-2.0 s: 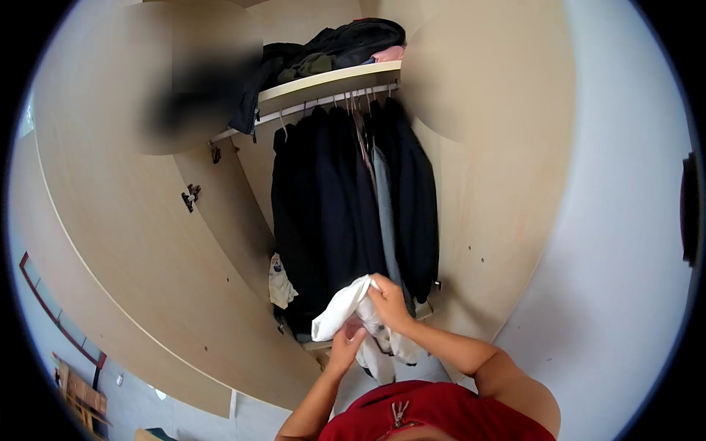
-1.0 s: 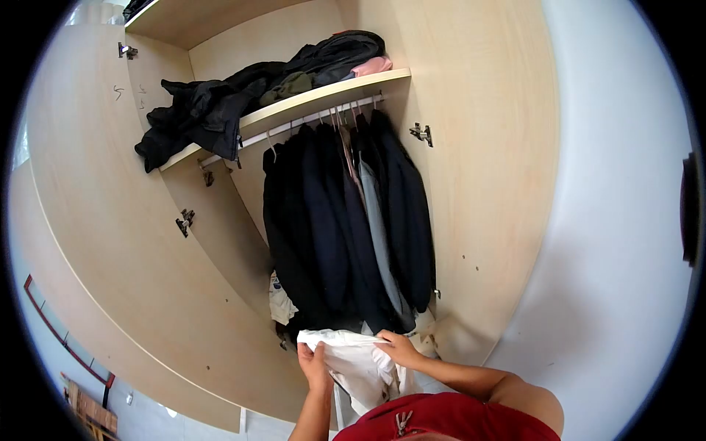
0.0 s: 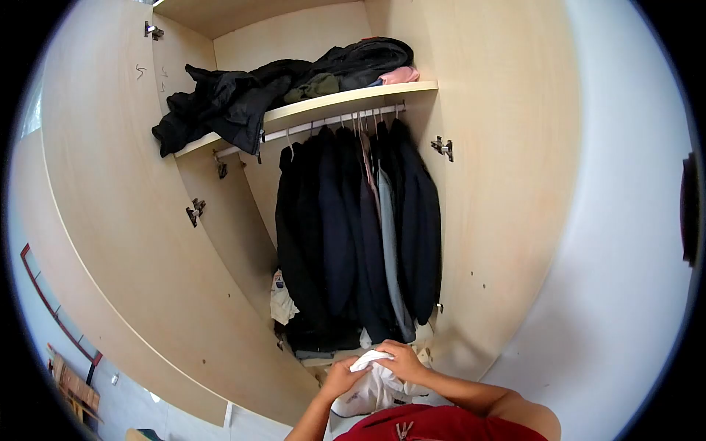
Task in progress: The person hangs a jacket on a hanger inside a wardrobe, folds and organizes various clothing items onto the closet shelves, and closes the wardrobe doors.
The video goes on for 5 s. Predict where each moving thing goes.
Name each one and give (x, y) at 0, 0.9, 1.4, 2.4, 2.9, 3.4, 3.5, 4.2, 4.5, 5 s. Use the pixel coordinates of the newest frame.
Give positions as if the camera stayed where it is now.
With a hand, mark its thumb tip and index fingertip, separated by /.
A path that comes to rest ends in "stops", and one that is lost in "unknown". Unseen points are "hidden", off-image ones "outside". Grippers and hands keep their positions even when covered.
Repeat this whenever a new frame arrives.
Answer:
white jacket with red and blue patch: (373, 384) (368, 387) (351, 369) (313, 330) (319, 335) (337, 316) (339, 312) (332, 313) (329, 314) (336, 319)
left hand: (370, 369)/(367, 362) (374, 375)/(372, 363) (342, 346)/(345, 335) (289, 282)/(293, 278) (294, 291)/(295, 282) (281, 327)/(277, 312) (274, 323)/(272, 311) (300, 307)/(290, 297) (284, 287)/(286, 295) (279, 299)/(280, 303)
right hand: (376, 361)/(375, 351) (371, 365)/(370, 355) (368, 357)/(373, 340) (371, 363)/(370, 354) (386, 346)/(382, 342) (429, 260)/(424, 255) (429, 254)/(424, 252) (433, 254)/(426, 255) (433, 254)/(426, 255) (439, 254)/(433, 253)

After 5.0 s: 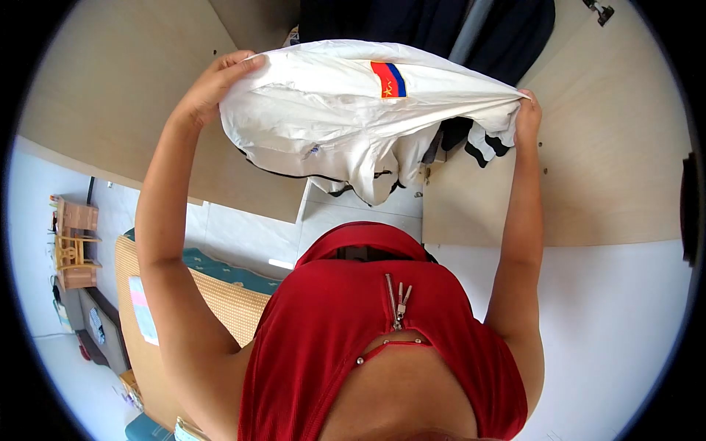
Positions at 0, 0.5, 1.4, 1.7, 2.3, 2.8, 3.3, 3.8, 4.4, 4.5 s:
white jacket with red and blue patch: (353, 110) (352, 101) (345, 98) (338, 97) (322, 112) (324, 144) (299, 149) (335, 130) (364, 154) (376, 164)
left hand: (264, 61)/(267, 69) (242, 75)/(242, 76) (218, 50)/(228, 52) (214, 27)/(237, 26) (234, 5)/(218, 19) (287, 45)/(249, 47) (277, 64)/(237, 67) (275, 90)/(262, 53) (298, 182)/(299, 162) (324, 219)/(331, 191)
right hand: (523, 98)/(515, 90) (523, 97)/(514, 91) (513, 102)/(506, 95) (502, 100)/(497, 96) (461, 145)/(457, 142) (376, 211)/(372, 188) (347, 200)/(346, 178) (427, 136)/(431, 130) (475, 116)/(476, 104) (471, 104)/(471, 94)

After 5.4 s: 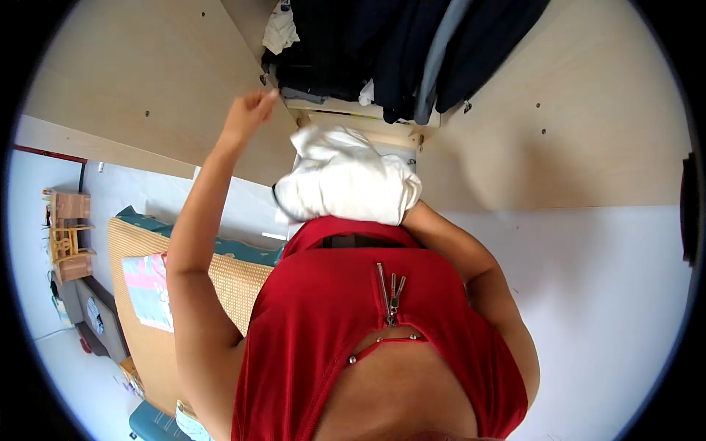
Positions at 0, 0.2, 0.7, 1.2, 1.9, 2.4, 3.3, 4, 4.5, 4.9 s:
white jacket with red and blue patch: (347, 182) (364, 156) (375, 121) (339, 167) (317, 189) (300, 188) (365, 137) (262, 45) outside outside
left hand: (275, 94)/(271, 110) (280, 130)/(280, 151) (323, 103)/(329, 102) (279, 90)/(297, 70) (340, 159)/(352, 156) (342, 161)/(353, 163) (284, 143)/(301, 144) (249, 148)/(248, 144) (240, 134)/(253, 136) (243, 133)/(254, 136)
right hand: (337, 192)/(323, 171) (344, 160)/(332, 133) (360, 112)/(362, 73) (336, 169)/(330, 132) (375, 163)/(366, 153) (348, 213)/(323, 177) (395, 141)/(384, 146) (275, 32)/(267, 42) outside (296, 4)/(306, 12)

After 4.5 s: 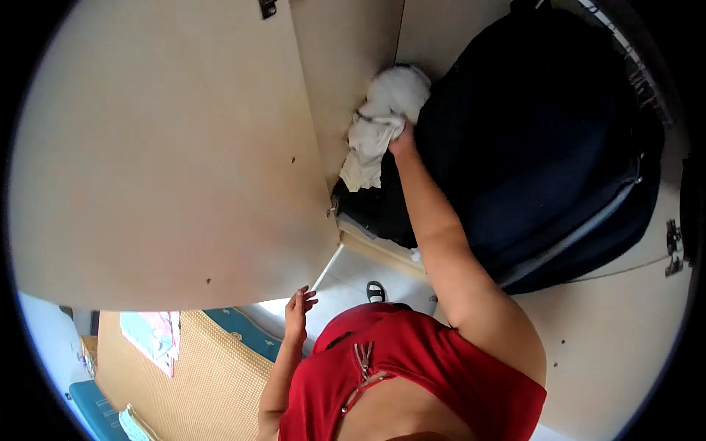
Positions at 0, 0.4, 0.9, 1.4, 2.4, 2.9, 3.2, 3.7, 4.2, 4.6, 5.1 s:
white jacket with red and blue patch: (392, 105) (386, 126) (411, 165) stops
left hand: (298, 290)/(308, 288) (300, 288)/(309, 286) (337, 284)/(340, 280) (438, 320)/(449, 300) unknown
right hand: (400, 113)/(387, 111) (391, 141)/(397, 149) (417, 227)/(433, 200) unknown

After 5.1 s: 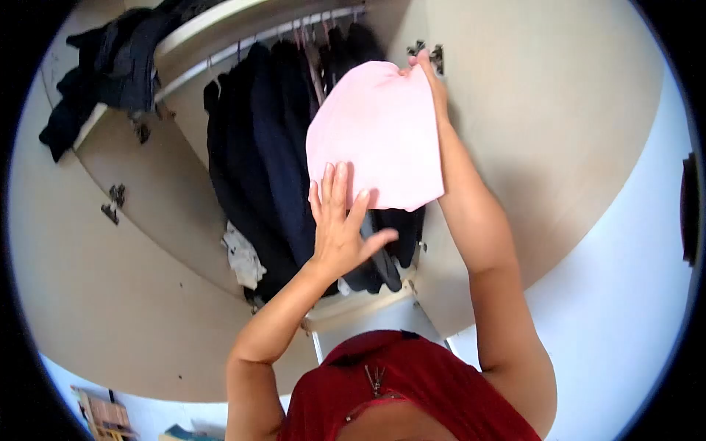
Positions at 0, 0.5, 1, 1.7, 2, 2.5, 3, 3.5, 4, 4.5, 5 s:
pink garment: (377, 135) (289, 243) (274, 277) (300, 282) (294, 282) (261, 274) (252, 264) (243, 272) (266, 279) (309, 278) (312, 275)
left hand: (393, 234)/(367, 180) (242, 238)/(262, 231) (251, 256)/(262, 253) (274, 296)/(255, 275) (298, 295)/(277, 266) (197, 247)/(207, 242) (188, 237)/(199, 232) (217, 221)/(223, 220) (354, 272)/(335, 243) (292, 306)/(259, 286) (319, 305)/(286, 278)
right hand: (422, 51)/(401, 63) (304, 180)/(308, 188) (297, 263)/(284, 245) (286, 255)/(284, 257) (285, 246)/(282, 250) (304, 265)/(298, 260) (319, 258)/(318, 255) (296, 291)/(290, 281) (280, 292)/(274, 277) (306, 261)/(292, 257) (370, 304)/(332, 330)

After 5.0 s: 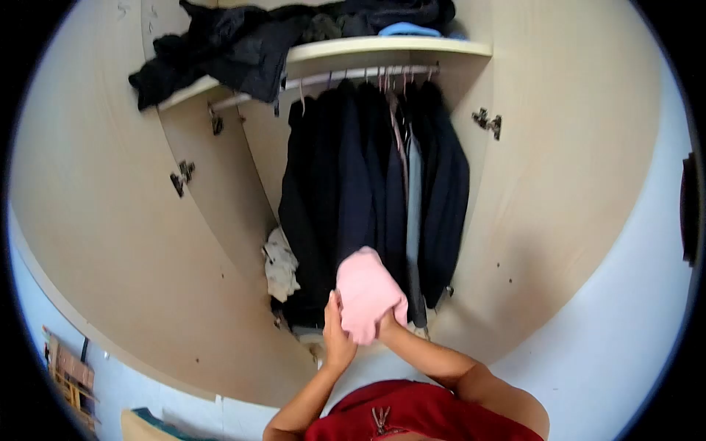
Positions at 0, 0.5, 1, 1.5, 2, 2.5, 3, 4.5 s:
pink garment: (367, 292) (387, 302) (356, 303) (370, 259) (458, 281) (503, 146) outside outside
left hand: (357, 323)/(335, 293) (381, 328)/(355, 297) (330, 281)/(326, 263) (371, 251)/(377, 219) (437, 349)/(468, 336) (370, 329)/(392, 320) (312, 313)/(310, 290) (171, 216)/(149, 191)
right hand: (410, 324)/(375, 340) (413, 328)/(386, 344) (354, 341)/(349, 331) (362, 334)/(356, 314) (398, 324)/(395, 296) (410, 196)/(364, 135) outside (254, 62)/(255, 38)

